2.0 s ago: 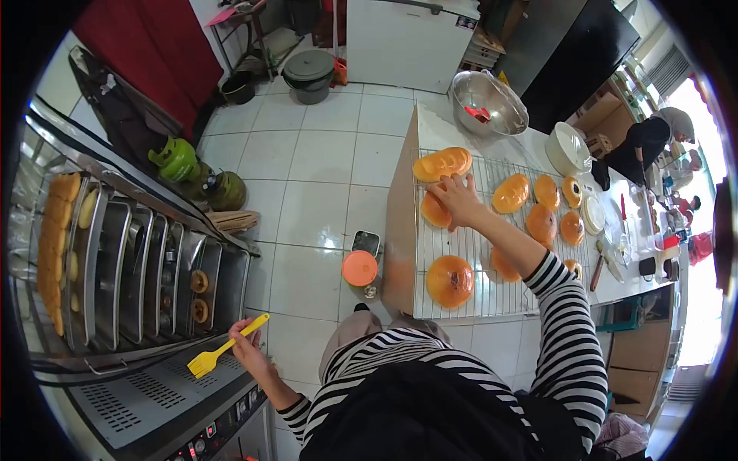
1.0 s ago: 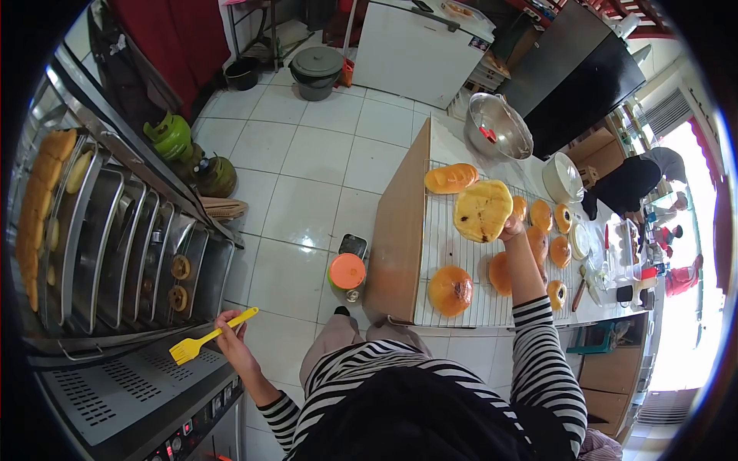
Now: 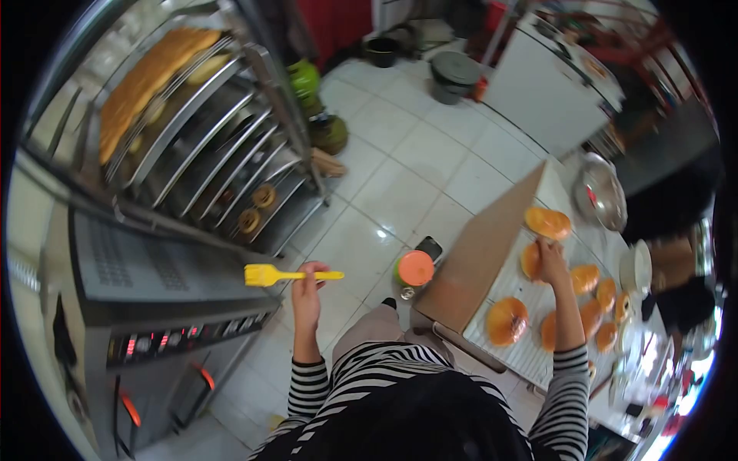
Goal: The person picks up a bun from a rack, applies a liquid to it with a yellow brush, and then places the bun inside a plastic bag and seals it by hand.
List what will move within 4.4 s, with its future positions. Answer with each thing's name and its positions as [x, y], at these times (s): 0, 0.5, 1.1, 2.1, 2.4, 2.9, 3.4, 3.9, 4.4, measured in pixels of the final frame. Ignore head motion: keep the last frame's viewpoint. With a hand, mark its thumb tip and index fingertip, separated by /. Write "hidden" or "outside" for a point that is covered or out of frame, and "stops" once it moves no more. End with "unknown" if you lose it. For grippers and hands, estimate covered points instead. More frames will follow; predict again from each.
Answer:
yellow pastry brush: [291, 275] [342, 341] [293, 266] [267, 217] [287, 235] [398, 352] [566, 443] [622, 426] [636, 385]
left hand: [307, 264]/[323, 265] [359, 335]/[370, 333] [299, 310]/[294, 301] [328, 324]/[317, 313] [328, 339]/[320, 326] [348, 328]/[349, 321] [420, 359]/[416, 353] [410, 316]/[404, 314] [437, 300]/[428, 297]
right hand: [534, 281]/[539, 237] [407, 367]/[400, 336] [305, 286]/[303, 286] [273, 226]/[273, 221] [297, 243]/[294, 237] [406, 378]/[405, 370] outside/[562, 457] [620, 444]/[617, 441] [640, 384]/[639, 384]

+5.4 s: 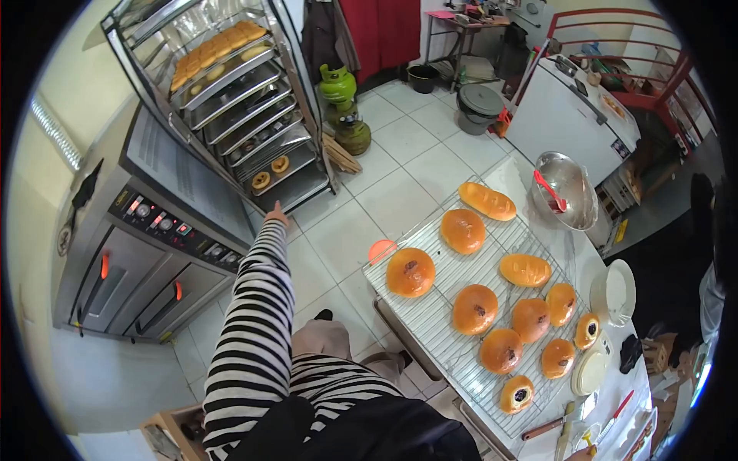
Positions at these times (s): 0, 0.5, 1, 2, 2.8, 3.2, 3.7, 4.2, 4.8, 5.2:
yellow pastry brush: [589, 441] [599, 458] [565, 345] [285, 165] [285, 162] [279, 167] [292, 162] stops
pack of clear plastic bags: [294, 136] [294, 136] [294, 136] [294, 136] [294, 136] [294, 136] [294, 136] [292, 138] [282, 152] [278, 154]
left hand: [281, 216]/[276, 198] [271, 241]/[267, 224] [280, 211]/[284, 221] [276, 262]/[272, 254] [300, 222]/[293, 214] [298, 216]/[292, 210] [281, 192]/[280, 186] [288, 145]/[285, 141] [276, 157]/[277, 153] [274, 164]/[275, 158]
right hand: [594, 446]/[591, 451] outside [544, 400]/[555, 386] [294, 172]/[294, 174] [298, 165]/[296, 166] [297, 165]/[295, 165] [305, 161]/[309, 161] [314, 160]/[326, 159] [296, 160]/[293, 159] [293, 162]/[290, 159]

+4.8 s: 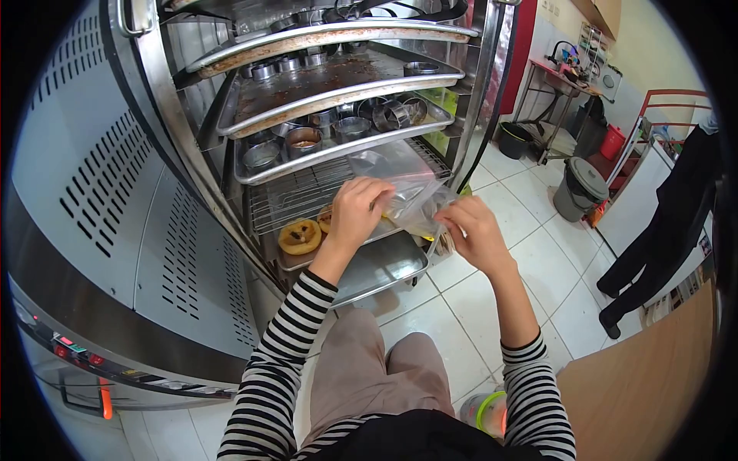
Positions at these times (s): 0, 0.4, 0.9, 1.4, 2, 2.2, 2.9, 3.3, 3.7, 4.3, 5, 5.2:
pack of clear plastic bags: [401, 182] [391, 186] [423, 228] [397, 194] [392, 194] [380, 201] [376, 202] [368, 210] [369, 205] [384, 201] [387, 188] [378, 192]
left hand: [383, 192]/[391, 182] [381, 210]/[390, 194] [403, 238]/[351, 201] [392, 228]/[391, 224] [410, 238]/[406, 246] [407, 240]/[403, 246] [416, 255]/[358, 213] [320, 207]/[374, 189] [317, 183]/[364, 176] [330, 169]/[370, 171] [350, 161]/[366, 166] [376, 208]/[375, 204]
right hand: [451, 218]/[449, 213] [445, 222]/[443, 211] [424, 231]/[455, 213] [412, 247]/[404, 238] [400, 213]/[391, 188] [383, 233]/[366, 210] [381, 215]/[364, 190] [376, 226]/[365, 208] [402, 231]/[391, 220] [407, 225]/[396, 213] [441, 231]/[445, 229] [444, 214]/[439, 207]

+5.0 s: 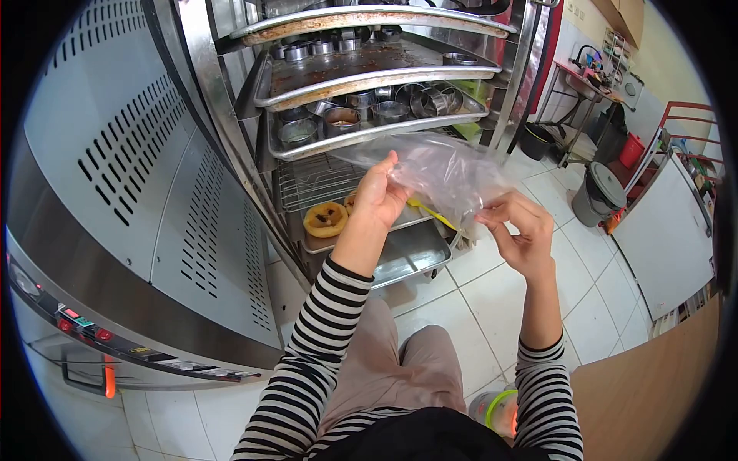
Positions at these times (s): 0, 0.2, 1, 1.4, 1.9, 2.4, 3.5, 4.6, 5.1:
pack of clear plastic bags: [429, 171] [417, 175] [407, 161] [398, 156] [422, 189] [402, 298] stops
single clear plastic bag: [473, 196] [470, 187] [582, 239] [522, 293] [473, 300] hidden [410, 334] [391, 331] [380, 328]
left hand: [390, 143]/[404, 150] [419, 190]/[414, 187] [419, 154]/[421, 134] [412, 174]/[426, 163] [470, 269]/[473, 231] [421, 230]/[416, 197] [400, 312]/[407, 317] [394, 314]/[398, 305] [372, 308]/[384, 308]
right hand: [483, 215]/[488, 213] [484, 201]/[480, 193] [622, 252]/[620, 255] [570, 252]/[572, 254] [503, 285]/[497, 285] [440, 233]/[456, 221] [421, 321]/[428, 306] [404, 327]/[397, 306] [389, 333]/[385, 322]

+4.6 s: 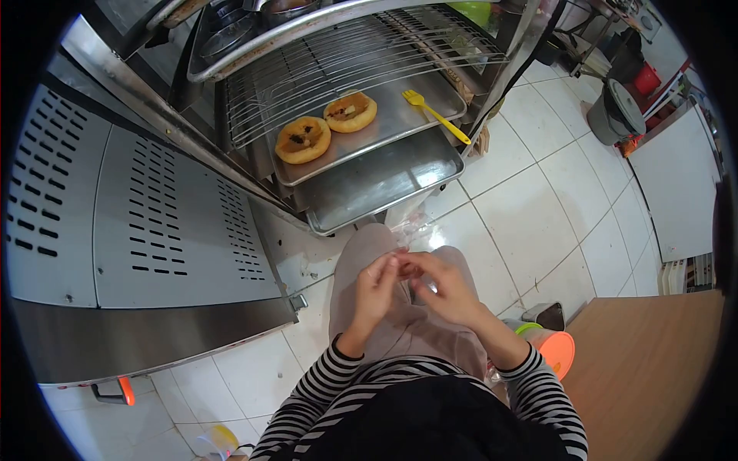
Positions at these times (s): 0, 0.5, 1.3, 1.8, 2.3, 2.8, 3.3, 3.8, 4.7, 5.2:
single clear plastic bag: [398, 282] [384, 277] [390, 281] [378, 259] [353, 259] [302, 261] [298, 261] [300, 264] [328, 261] [359, 256]
bun with sunken filling: [349, 112] [349, 112] [349, 112] [349, 112] [349, 112] [348, 111] [337, 105] [335, 101] [414, 189] [407, 255]
left hand: [400, 260]/[405, 244] [372, 251]/[387, 248] [383, 261]/[389, 253] [421, 295]/[424, 290] [343, 267]/[343, 260] [283, 274]/[282, 273] [279, 277]/[281, 276] [277, 280]/[278, 279] [305, 264]/[303, 258] [364, 261]/[362, 252]
right hand: [415, 279]/[404, 251] [396, 284]/[390, 272] [406, 276]/[401, 266] [393, 295]/[378, 272] [382, 277]/[378, 269] [351, 136]/[363, 81] [336, 117]/[353, 72] [334, 116]/[344, 80] [438, 201]/[410, 160] [409, 281]/[410, 225]

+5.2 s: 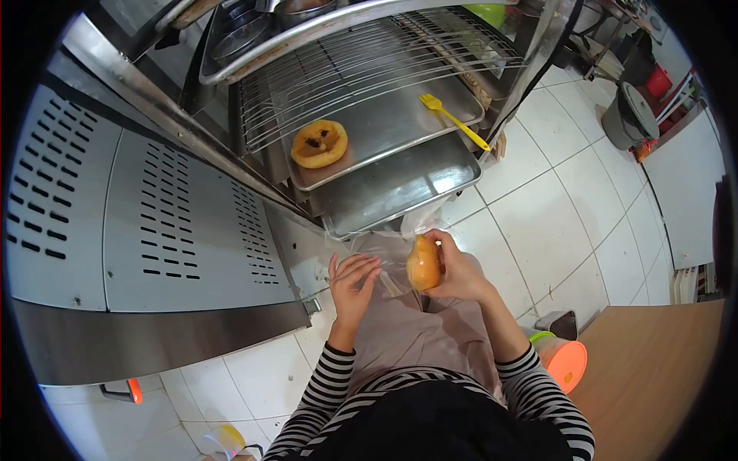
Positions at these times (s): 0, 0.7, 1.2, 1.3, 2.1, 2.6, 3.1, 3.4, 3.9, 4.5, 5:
single clear plastic bag: [375, 263] [396, 282] [383, 283] [382, 285] [373, 290] [373, 285] [379, 278] [376, 280] [365, 287] [401, 282] [399, 272]
bun with sunken filling: [424, 263] [432, 288] [454, 278] [457, 273] [451, 278] [448, 288] [422, 302] [419, 287] [411, 304] [413, 296] [412, 288]
left hand: [380, 268]/[378, 259] [401, 286]/[400, 274] [397, 296]/[385, 275] [398, 300]/[385, 276] [363, 281]/[358, 282] [375, 295]/[355, 277] [397, 299]/[390, 282] [395, 305]/[395, 290] [409, 286]/[407, 281] [403, 292]/[403, 291] [405, 313]/[413, 297]
right hand: [425, 290]/[428, 233] [438, 309]/[430, 267] [475, 279]/[452, 257] [484, 269]/[454, 257] [479, 272]/[450, 264] [470, 295]/[442, 268] [426, 325]/[417, 284] [418, 309]/[421, 271] [413, 323]/[412, 286] [417, 317]/[427, 286] [411, 307]/[428, 281]

